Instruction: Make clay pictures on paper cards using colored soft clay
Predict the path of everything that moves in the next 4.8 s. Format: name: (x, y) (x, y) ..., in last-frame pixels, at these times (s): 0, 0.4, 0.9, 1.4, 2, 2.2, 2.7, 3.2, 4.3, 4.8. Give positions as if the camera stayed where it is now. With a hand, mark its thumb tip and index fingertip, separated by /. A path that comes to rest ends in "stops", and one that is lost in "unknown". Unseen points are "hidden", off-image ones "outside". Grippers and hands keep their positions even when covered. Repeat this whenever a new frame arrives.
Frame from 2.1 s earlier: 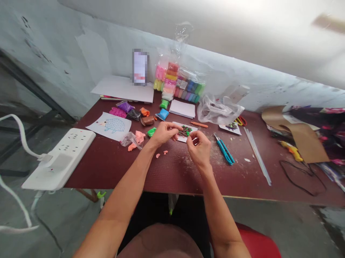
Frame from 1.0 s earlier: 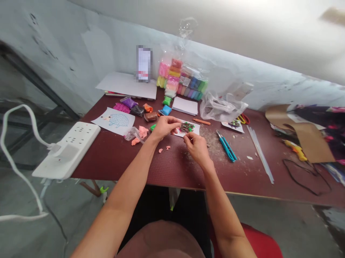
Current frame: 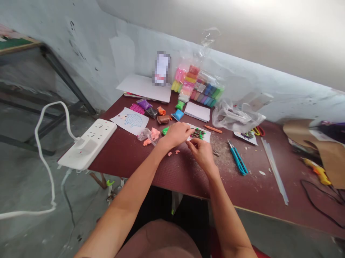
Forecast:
black clay packet: (151, 113) (151, 113) (155, 111) (158, 110) (162, 110) (163, 109) (178, 119) (181, 119) (155, 105) (162, 109)
brown clay packet: (163, 120) (163, 120) (163, 120) (163, 120) (168, 121) (167, 121) (154, 120) (154, 120) (160, 120) (159, 121)
left hand: (192, 129)/(187, 137) (165, 119)/(169, 119) (154, 115)/(158, 109) (159, 114)/(158, 108) (160, 115)/(161, 106) (163, 113)/(163, 104) (180, 123)/(182, 116) (183, 120)/(178, 114) (156, 106)/(154, 102) (157, 108)/(155, 107)
right hand: (186, 141)/(187, 147) (183, 149)/(186, 150) (180, 140)/(182, 147) (181, 135)/(180, 139) (175, 123)/(172, 120) (170, 123)/(168, 119) (182, 115)/(182, 121) (186, 119)/(185, 126) (165, 119)/(164, 120) (166, 118)/(164, 116)

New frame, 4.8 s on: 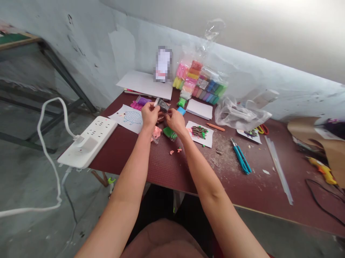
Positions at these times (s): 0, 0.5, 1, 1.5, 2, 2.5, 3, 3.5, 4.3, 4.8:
black clay packet: (163, 106) (173, 118) (174, 123) (179, 120) (177, 121) (179, 121) stops
left hand: (158, 106)/(156, 104) (172, 111)/(174, 110) (183, 114)/(177, 118) (181, 119)/(181, 117) (179, 117)/(181, 118) (182, 116)/(182, 117) (183, 118)/(180, 118) (183, 118)/(180, 119) (185, 124)/(185, 118) (182, 120)/(182, 118)
right hand: (167, 115)/(165, 113) (180, 110)/(178, 115) (179, 123)/(179, 126) (183, 117)/(185, 126) (180, 123)/(182, 124) (180, 121)/(183, 125) (180, 118)/(183, 124) (179, 120)/(183, 124) (185, 119)/(187, 125) (182, 120)/(183, 122)

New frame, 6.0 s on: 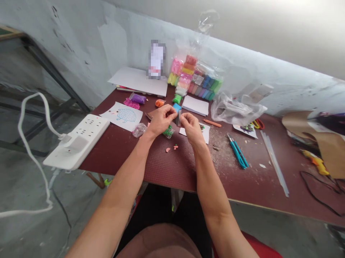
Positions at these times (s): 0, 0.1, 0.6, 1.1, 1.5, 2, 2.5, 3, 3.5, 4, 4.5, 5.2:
left hand: (176, 114)/(175, 116) (176, 113)/(175, 116) (176, 115)/(175, 118) (176, 115)/(175, 118) (177, 114)/(175, 116) (175, 112)/(174, 115) (176, 115)/(174, 118) (182, 117)/(178, 120) (178, 113)/(174, 119) (177, 115)/(177, 117) (175, 123)/(182, 120) (173, 122)/(183, 117)
right hand: (177, 114)/(180, 120) (177, 114)/(180, 120) (176, 115)/(179, 122) (178, 117)/(180, 123) (176, 116)/(180, 122) (175, 116)/(177, 120) (178, 119)/(178, 122) (175, 120)/(179, 125) (179, 113)/(184, 120) (181, 117)/(178, 117) (179, 121)/(177, 120) (181, 119)/(181, 121)

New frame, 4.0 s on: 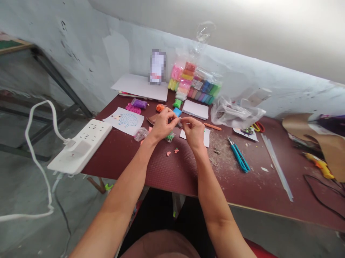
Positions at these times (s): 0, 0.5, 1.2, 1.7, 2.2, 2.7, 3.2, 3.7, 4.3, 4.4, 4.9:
black clay packet: (177, 122) (176, 124) (176, 124) (170, 119) (178, 131) (178, 132) (178, 130) (175, 130) stops
left hand: (178, 119)/(177, 121) (175, 126)/(182, 124) (174, 126)/(183, 121) (183, 119)/(178, 122) (180, 131)/(182, 131) (180, 131)/(182, 131) (181, 129)/(185, 127) (188, 122)/(187, 124) (187, 122)/(183, 125) (187, 123)/(183, 126) (184, 122)/(182, 125)
right hand: (181, 120)/(178, 121) (179, 125)/(178, 124) (181, 123)/(182, 124) (191, 119)/(188, 120) (192, 119)/(196, 127) (191, 126)/(191, 126) (189, 123)/(189, 125) (186, 120)/(184, 119) (186, 123)/(184, 123) (186, 123)/(184, 125) (198, 124)/(195, 121)

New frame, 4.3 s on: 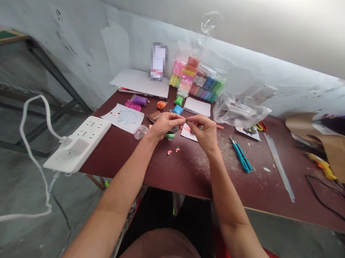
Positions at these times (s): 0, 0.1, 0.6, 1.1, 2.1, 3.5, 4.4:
left hand: (189, 121)/(185, 123) (189, 121)/(185, 124) (186, 120)/(184, 123) (186, 122)/(185, 125) (184, 121)/(181, 125) stops
right hand: (188, 121)/(186, 122) (188, 121)/(186, 123) (200, 122)/(197, 119) (194, 124)/(195, 128) (190, 125)/(188, 129) (190, 124)/(188, 129) (194, 128)/(188, 128)

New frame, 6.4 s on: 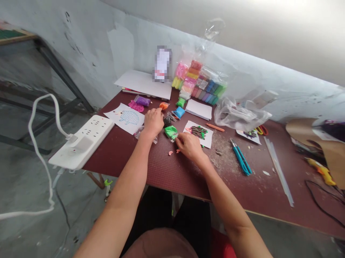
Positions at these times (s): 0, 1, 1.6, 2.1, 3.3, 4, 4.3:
brown clay packet: (159, 115) (166, 112) (181, 123) (184, 125) stops
left hand: (160, 115)/(163, 110) (171, 112)/(174, 108) (186, 132)/(190, 118) (188, 129)/(192, 122) (187, 132)/(186, 128) (188, 126)/(186, 122) (193, 128)/(186, 130)
right hand: (177, 138)/(177, 143) (180, 138)/(179, 140) (184, 126)/(183, 131) (188, 124)/(191, 134) (188, 131)/(189, 133) (188, 130)/(191, 137) (184, 129)/(192, 136)

